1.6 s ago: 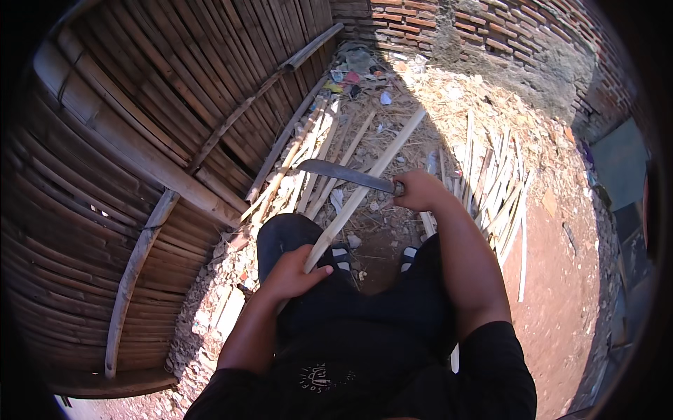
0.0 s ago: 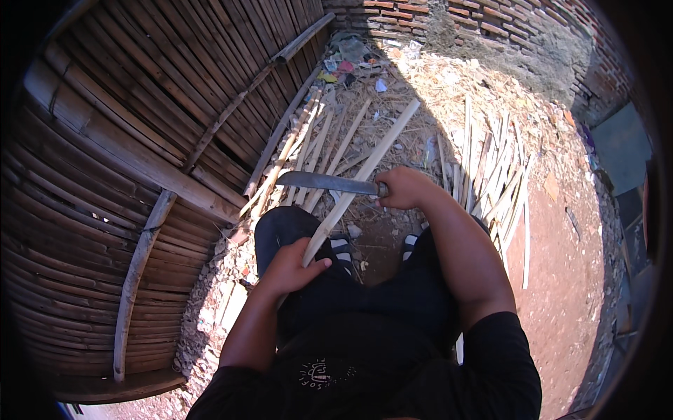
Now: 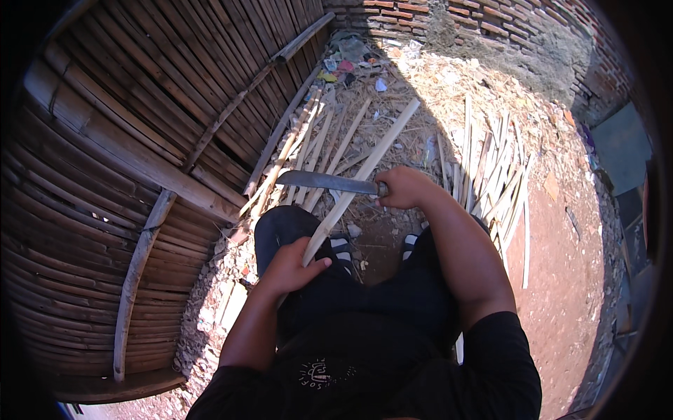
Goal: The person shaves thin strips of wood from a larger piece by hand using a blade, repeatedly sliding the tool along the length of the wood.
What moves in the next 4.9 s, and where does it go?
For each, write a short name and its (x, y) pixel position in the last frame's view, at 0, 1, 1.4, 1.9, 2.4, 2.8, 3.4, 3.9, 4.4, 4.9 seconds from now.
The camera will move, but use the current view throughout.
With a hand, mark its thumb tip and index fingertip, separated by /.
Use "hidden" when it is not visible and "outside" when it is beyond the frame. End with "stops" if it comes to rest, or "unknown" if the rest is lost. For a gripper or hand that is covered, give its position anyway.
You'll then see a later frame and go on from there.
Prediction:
machete with a long steel blade: (334, 184) (334, 183) (335, 182) (334, 183) (334, 183) (333, 183) (334, 183) (333, 182) (339, 181) (344, 167)
right hand: (380, 205)/(382, 189) (379, 208)/(382, 189) (379, 208)/(382, 189) (379, 209)/(381, 190) (379, 210)/(381, 189) (378, 211)/(380, 189) (378, 210)/(381, 189) (378, 210)/(381, 189) (387, 204)/(387, 188) (390, 191)/(391, 177)

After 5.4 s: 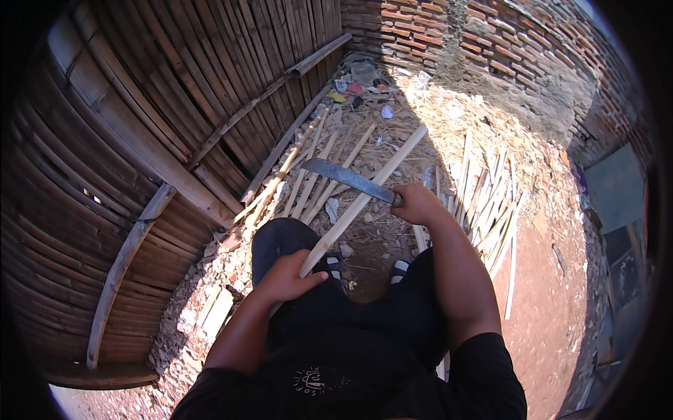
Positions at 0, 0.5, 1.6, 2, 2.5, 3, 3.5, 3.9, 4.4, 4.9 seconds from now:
machete with a long steel blade: (354, 181) (338, 198) (334, 198) (351, 180) (353, 179) (339, 192) (321, 208) (352, 177) (360, 171) (329, 206)
right hand: (389, 212)/(394, 200) (383, 220)/(383, 206) (378, 222)/(382, 207) (385, 212)/(393, 200) (386, 211)/(392, 196) (380, 220)/(387, 205) (369, 228)/(376, 213) (391, 205)/(398, 194) (390, 205)/(398, 195) (377, 218)/(380, 205)

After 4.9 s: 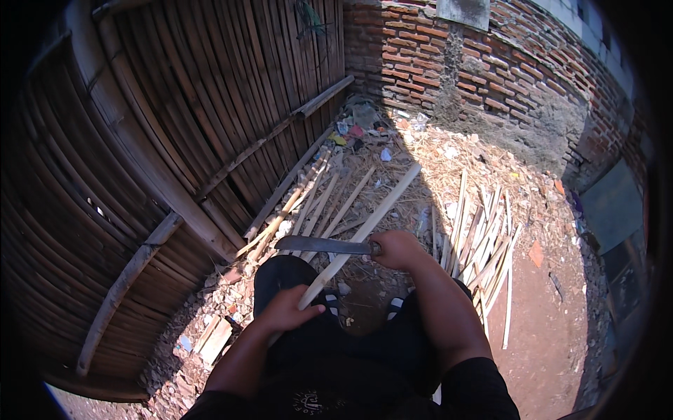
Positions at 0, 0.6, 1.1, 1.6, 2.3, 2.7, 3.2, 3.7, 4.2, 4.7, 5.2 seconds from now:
machete with a long steel blade: (329, 246) (326, 250) (338, 232) (357, 213) (351, 219) (336, 237) (333, 240) (345, 222) (344, 225) (338, 232) (339, 233)
right hand: (375, 257)/(377, 245) (370, 261)/(374, 248) (377, 256)/(382, 242) (387, 245)/(393, 233) (384, 248)/(391, 238) (375, 256)/(380, 244) (373, 259)/(376, 245) (380, 251)/(385, 239) (380, 252)/(384, 239) (375, 257)/(380, 244) (378, 256)/(383, 244)

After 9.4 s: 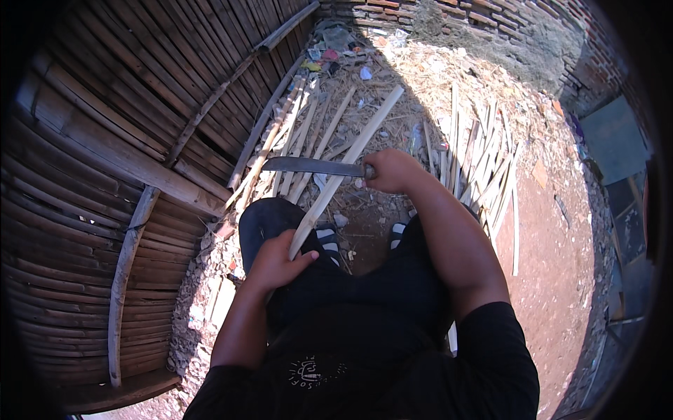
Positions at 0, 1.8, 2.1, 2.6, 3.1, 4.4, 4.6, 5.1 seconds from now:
machete with a long steel blade: (319, 166) (324, 160) (331, 148) (313, 171) (324, 153) (317, 163) stops
right hand: (366, 188)/(370, 171) (370, 183)/(372, 167) (374, 175)/(377, 158) (364, 189)/(364, 171) (369, 178)/(373, 163) (366, 185)/(367, 167) stops

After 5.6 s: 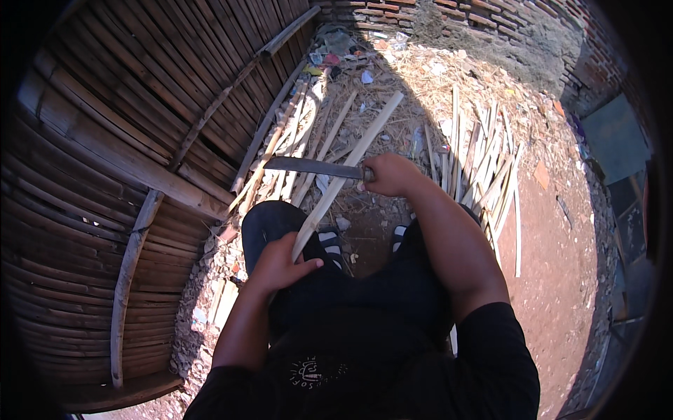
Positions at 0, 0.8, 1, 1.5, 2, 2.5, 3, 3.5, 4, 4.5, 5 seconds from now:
machete with a long steel blade: (320, 167) (319, 167) (318, 169) (320, 175) (320, 176) (318, 181) (320, 180) (327, 168) (340, 147) (339, 148) (323, 171)
right hand: (366, 190)/(369, 173) (363, 190)/(367, 172) (365, 190)/(365, 172) (369, 190)/(371, 173) (368, 190)/(369, 173) (368, 193)/(368, 175) (370, 194)/(372, 176) (374, 189)/(377, 171) (378, 178)/(382, 160) (376, 179)/(381, 159) (370, 192)/(370, 173)

